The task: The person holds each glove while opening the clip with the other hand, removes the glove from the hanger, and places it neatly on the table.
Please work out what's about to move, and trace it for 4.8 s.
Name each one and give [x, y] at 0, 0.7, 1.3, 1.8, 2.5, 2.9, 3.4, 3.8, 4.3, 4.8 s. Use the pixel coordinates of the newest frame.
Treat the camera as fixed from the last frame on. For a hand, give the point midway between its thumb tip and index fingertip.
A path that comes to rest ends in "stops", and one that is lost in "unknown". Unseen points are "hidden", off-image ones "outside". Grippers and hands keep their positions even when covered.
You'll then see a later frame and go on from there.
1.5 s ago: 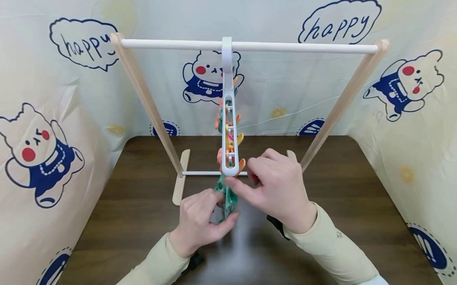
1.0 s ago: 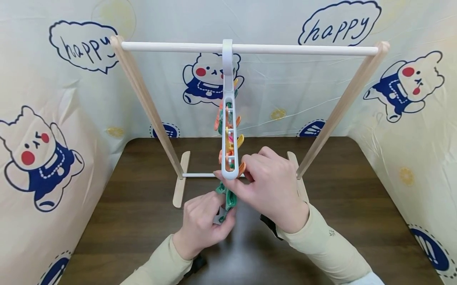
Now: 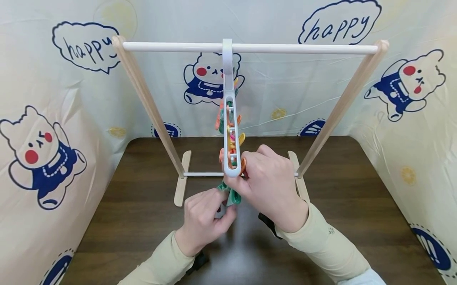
green glove: [230, 197] [230, 194] [226, 197] [221, 199] [212, 195] [200, 192] [184, 188] [170, 182] [147, 174] [145, 169]
left hand: [222, 201] [220, 200] [214, 203] [208, 205] [200, 203] [189, 199] [174, 192] [157, 184] [133, 170] [131, 174]
right hand: [228, 171] [231, 167] [229, 168] [228, 167] [221, 174] [243, 180] [260, 185] [264, 186] [266, 187] [268, 189]

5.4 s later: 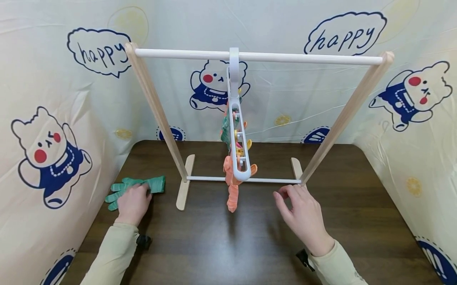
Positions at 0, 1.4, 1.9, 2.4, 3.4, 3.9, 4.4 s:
left hand: [143, 194] [163, 180] [190, 182] [210, 185] [228, 186] [224, 182] [224, 181]
right hand: [272, 196] [271, 190] [263, 182] [247, 178] [240, 158] [233, 159] [233, 154]

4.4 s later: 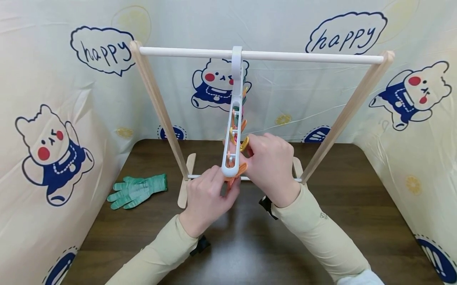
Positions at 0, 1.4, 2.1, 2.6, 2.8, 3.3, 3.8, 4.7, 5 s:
orange glove: [231, 183] [230, 176] [225, 176] [224, 175] [223, 176] [219, 180] [216, 183] [210, 171] [221, 172]
left hand: [226, 179] [224, 172] [219, 175] [217, 179] [214, 181] [208, 184] [205, 185] [200, 176] [209, 178]
right hand: [235, 152] [231, 145] [229, 143] [231, 145] [236, 146] [240, 147] [236, 157] [266, 172] [269, 172]

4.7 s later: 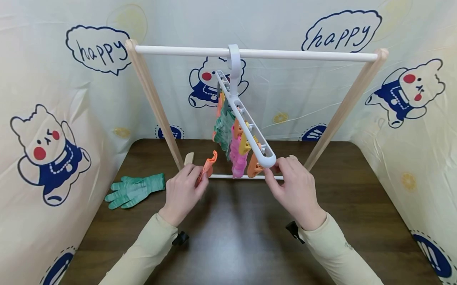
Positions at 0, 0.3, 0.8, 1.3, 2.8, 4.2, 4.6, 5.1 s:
orange glove: [207, 169] [219, 170] [219, 189] [217, 193] [223, 198] stops
left hand: [198, 175] [207, 177] [216, 196] [221, 204] [223, 179] [227, 149] [228, 141] [230, 136]
right hand: [263, 170] [266, 170] [267, 169] [266, 170] [263, 159] [243, 129] [239, 126] [240, 125]

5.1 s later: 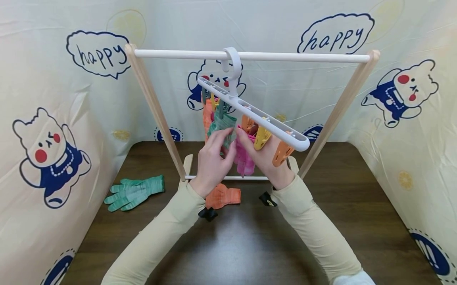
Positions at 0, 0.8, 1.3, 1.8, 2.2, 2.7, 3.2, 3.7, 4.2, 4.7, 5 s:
pink glove: [244, 156] [246, 159] [246, 158] [246, 158] [246, 157] [245, 158] [242, 161] [237, 164] [234, 171] [228, 179] [223, 184]
left hand: [228, 137] [234, 140] [232, 141] [233, 142] [234, 142] [233, 145] [228, 151] [222, 155] [219, 162] [213, 170] [210, 176]
right hand: [237, 126] [238, 126] [239, 123] [242, 121] [242, 119] [244, 120] [247, 117] [248, 130] [260, 156] [264, 170] [267, 176]

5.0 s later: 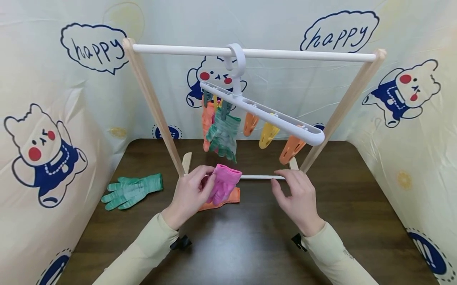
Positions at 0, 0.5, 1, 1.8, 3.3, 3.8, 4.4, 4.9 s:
pink glove: [224, 184] [218, 195] [218, 212] [220, 222] stops
left hand: [210, 176] [206, 188] [211, 203] [219, 214] [221, 209] [223, 206] [222, 178] [220, 154]
right hand: [268, 177] [272, 182] [272, 182] [274, 182] [270, 184] [266, 183] [257, 171] [252, 148]

